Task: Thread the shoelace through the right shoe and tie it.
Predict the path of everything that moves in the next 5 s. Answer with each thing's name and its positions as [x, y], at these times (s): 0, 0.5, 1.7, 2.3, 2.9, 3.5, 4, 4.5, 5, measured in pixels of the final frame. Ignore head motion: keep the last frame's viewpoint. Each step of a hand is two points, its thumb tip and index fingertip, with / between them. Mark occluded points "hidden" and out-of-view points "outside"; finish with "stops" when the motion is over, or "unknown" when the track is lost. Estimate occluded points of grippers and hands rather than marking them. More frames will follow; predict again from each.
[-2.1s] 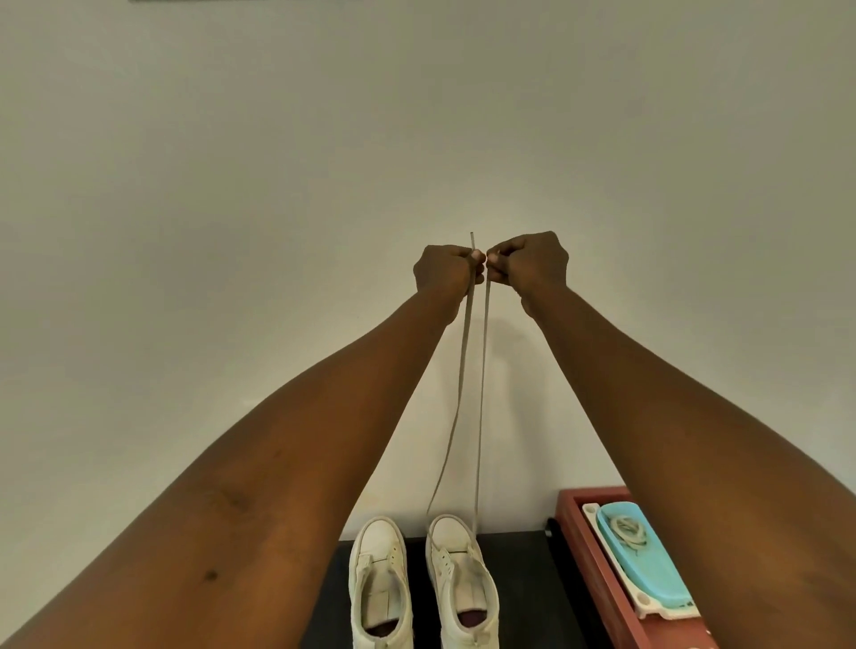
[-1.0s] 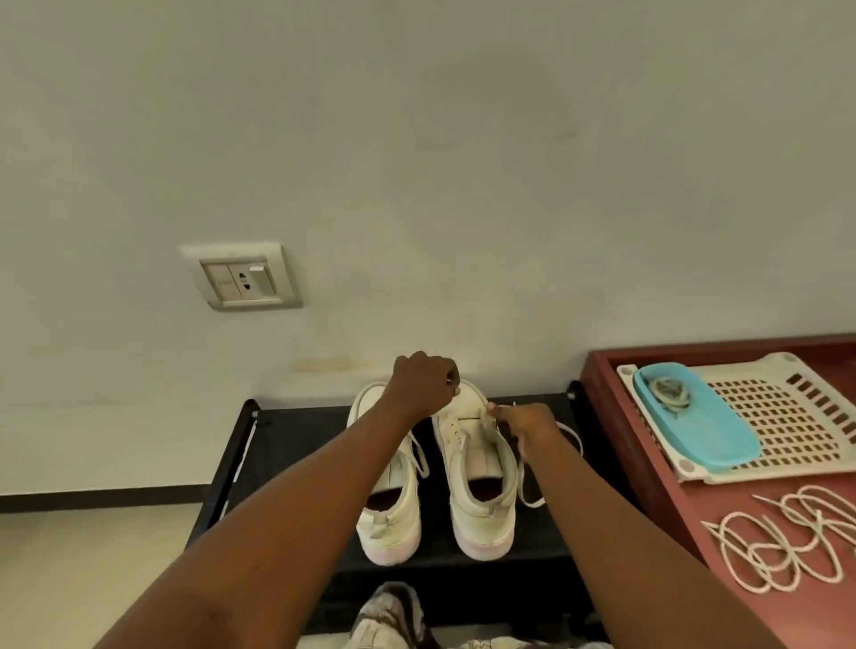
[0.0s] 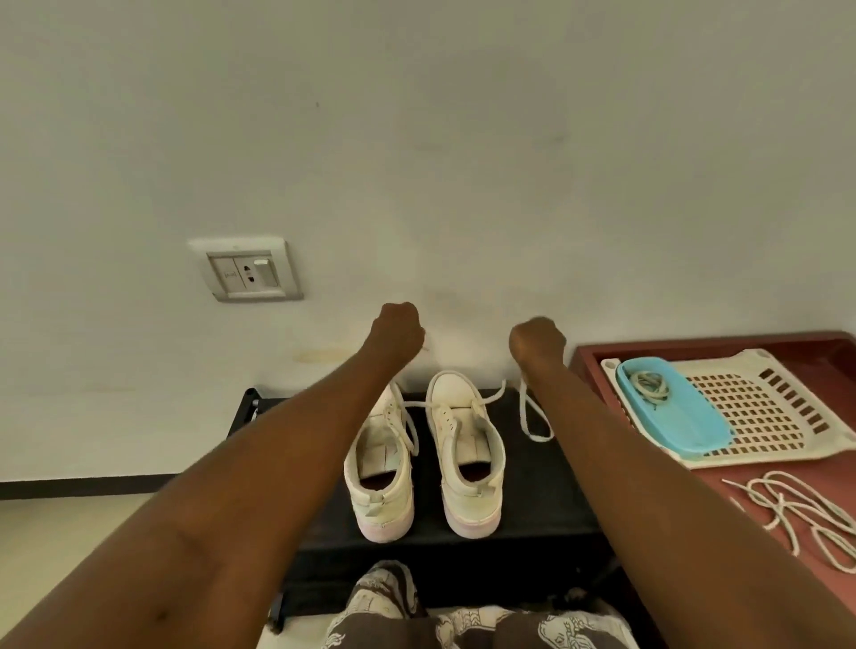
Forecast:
flat white shoelace: [475, 403] [491, 256] [487, 367] [469, 411] [467, 410] [468, 408] [478, 216] [482, 204] [494, 316]
left hand: [414, 332]/[402, 338] outside [460, 120]/[435, 133] [442, 402]/[422, 397] [432, 402]/[417, 401] [423, 306]/[406, 331] outside outside [435, 70]/[451, 63]
right hand: [519, 338]/[514, 340] outside [630, 99]/[622, 52] [474, 405]/[484, 404] [473, 412]/[479, 412] [504, 341]/[496, 346] outside outside [554, 86]/[533, 79]

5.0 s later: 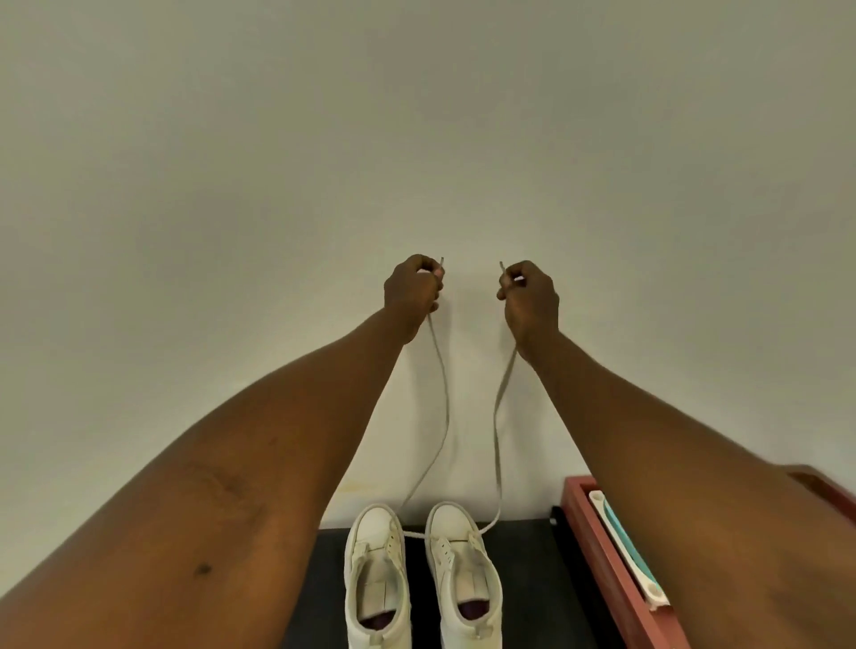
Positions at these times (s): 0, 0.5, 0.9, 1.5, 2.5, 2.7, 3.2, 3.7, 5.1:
white sneaker: [464, 586] [464, 586] [460, 567] [459, 555] [459, 555] [459, 555] [458, 552] [456, 554] [477, 605]
flat white shoelace: [481, 448] [441, 537] [454, 543] [456, 541] [469, 372] [471, 369] [460, 370] [461, 371] [476, 535]
left hand: [434, 276]/[444, 274] [419, 463]/[428, 462] [430, 510]/[434, 504] [406, 506]/[421, 497] [473, 226]/[474, 215] [476, 219]/[474, 214] [467, 211]/[463, 208] [465, 213]/[461, 208] [466, 533]/[457, 549]
right hand: [514, 286]/[499, 283] [487, 512]/[483, 523] [469, 527]/[482, 536] [482, 516]/[486, 528] [489, 230]/[479, 216] [483, 226]/[489, 214] [465, 229]/[472, 218] [466, 231]/[470, 222] [488, 538]/[499, 553]

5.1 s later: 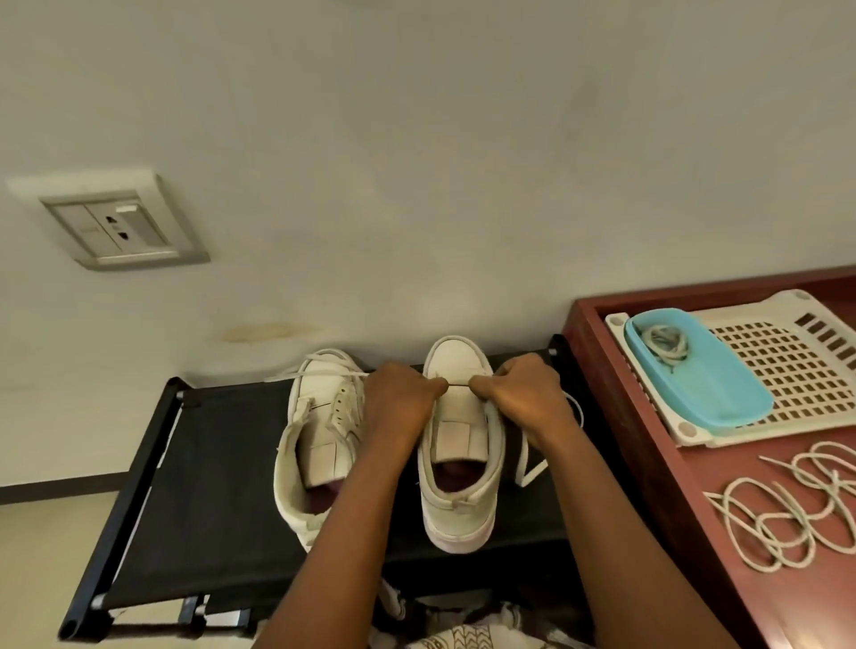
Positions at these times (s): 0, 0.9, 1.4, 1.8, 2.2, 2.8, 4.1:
flat white shoelace: [455, 384] [443, 384] [429, 383] [427, 383] [428, 381] [438, 384] [426, 385]
left hand: [442, 382]/[428, 405] [419, 391]/[423, 396] [409, 397]/[409, 399] [414, 395]/[420, 397] [426, 384]/[438, 387] [412, 394]/[430, 385] [399, 359]/[403, 360]
right hand: [471, 386]/[486, 401] [453, 386]/[442, 382] [453, 379]/[440, 376] [445, 383]/[436, 375] [441, 387]/[446, 376] [468, 401]/[490, 395] [493, 454]/[489, 445]

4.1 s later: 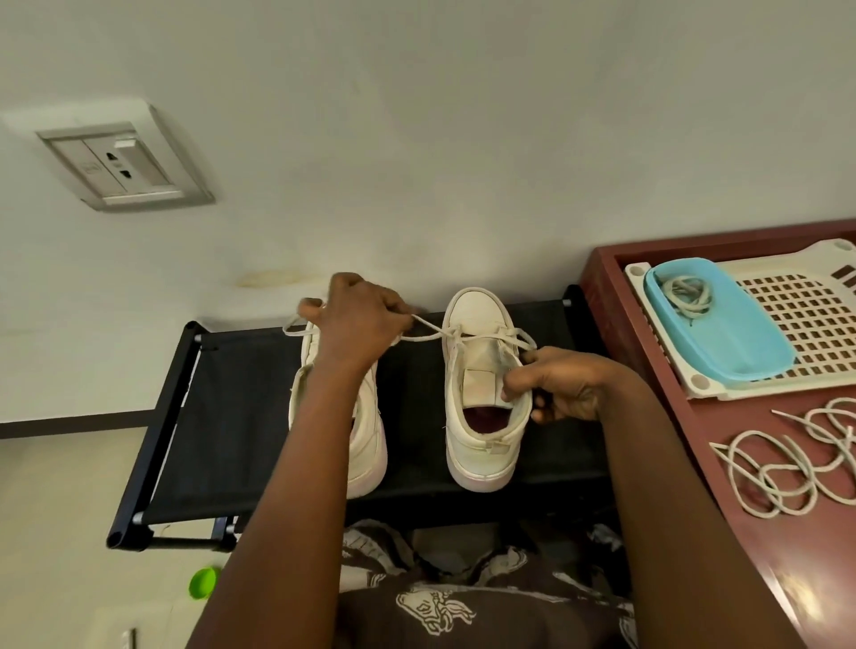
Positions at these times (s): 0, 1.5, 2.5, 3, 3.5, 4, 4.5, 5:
flat white shoelace: [435, 333] [428, 329] [434, 320] [433, 321] [430, 320] [414, 308] [418, 303] [384, 287]
left hand: [408, 307]/[412, 308] [394, 318]/[402, 328] [447, 343]/[435, 354] [460, 333]/[457, 333] [444, 333]/[443, 334] [449, 313]/[451, 312] [418, 276]/[411, 285] [331, 231]/[287, 207]
right hand: [499, 402]/[496, 393] [499, 351]/[501, 330] [492, 337]/[486, 327] [500, 311]/[485, 304] [488, 324]/[473, 318] [449, 309]/[445, 298] [428, 309]/[422, 298] [430, 303]/[428, 306]

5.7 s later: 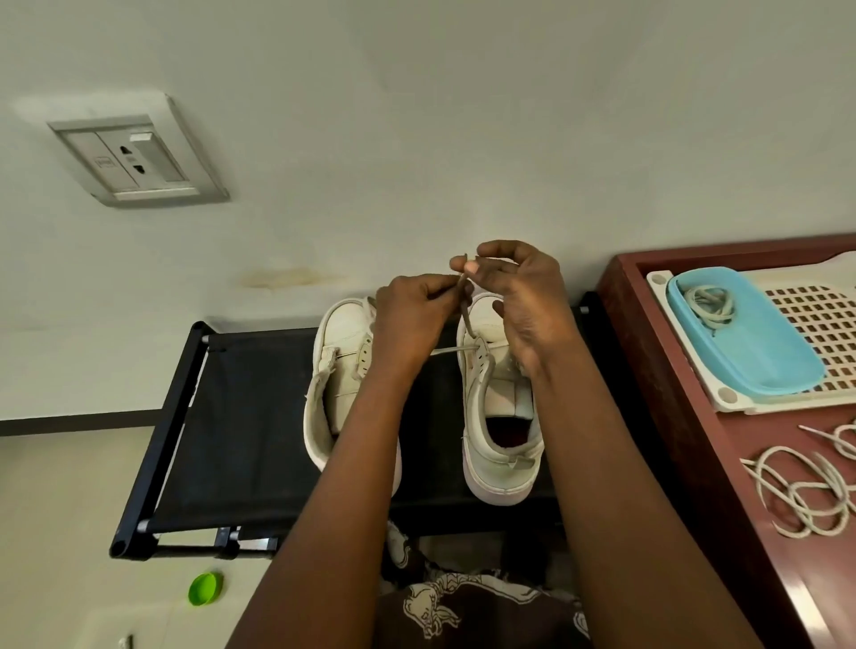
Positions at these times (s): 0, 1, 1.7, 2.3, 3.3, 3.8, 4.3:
flat white shoelace: [461, 314] [476, 298] [443, 304] [470, 312] [426, 328] [435, 332] [435, 334]
left hand: [465, 282]/[473, 291] [468, 275]/[476, 276] [365, 279]/[373, 267] [503, 262]/[518, 251] [502, 339]/[503, 343] [520, 333]/[522, 335] [523, 330]/[518, 340]
right hand: [465, 265]/[476, 249] [484, 265]/[506, 258] [571, 253]/[582, 241] [479, 286]/[484, 270] [520, 345]/[538, 351] [548, 351]/[536, 352] [545, 349]/[535, 352]

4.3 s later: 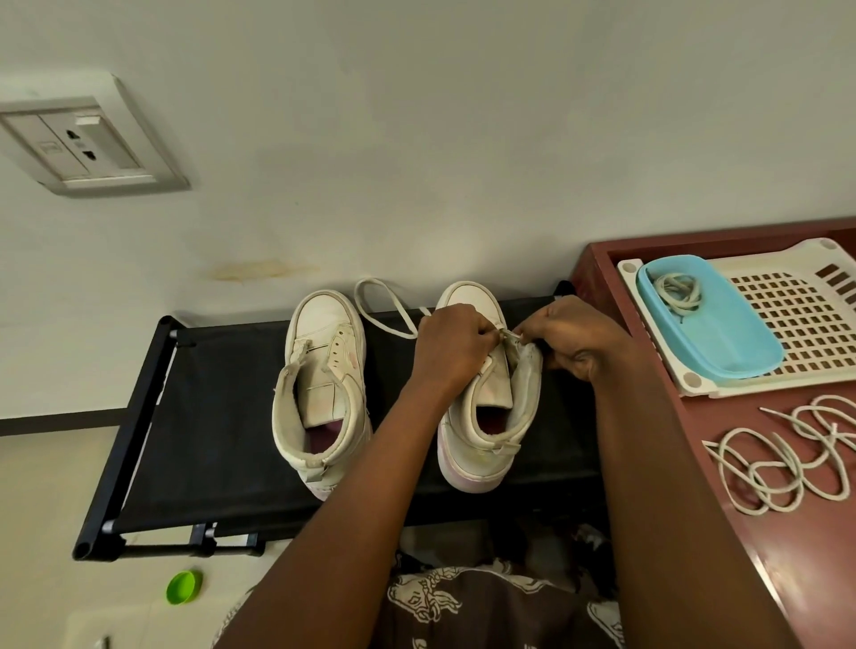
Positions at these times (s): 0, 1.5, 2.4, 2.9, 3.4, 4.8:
white sneaker: [487, 388] [478, 387] [478, 387] [478, 387] [478, 387] [468, 385]
flat white shoelace: [408, 325] [465, 330] [471, 330] [466, 332] [476, 332] [434, 330]
left hand: [496, 319]/[491, 329] [450, 317]/[455, 313] [405, 321]/[452, 310] [427, 312]/[452, 310] [446, 313]/[451, 312] [415, 317]/[427, 313]
right hand: [517, 338]/[508, 341] [499, 335]/[499, 337] [539, 314]/[529, 312] [505, 334]/[497, 333] [519, 319]/[509, 318] [447, 324]/[444, 323]

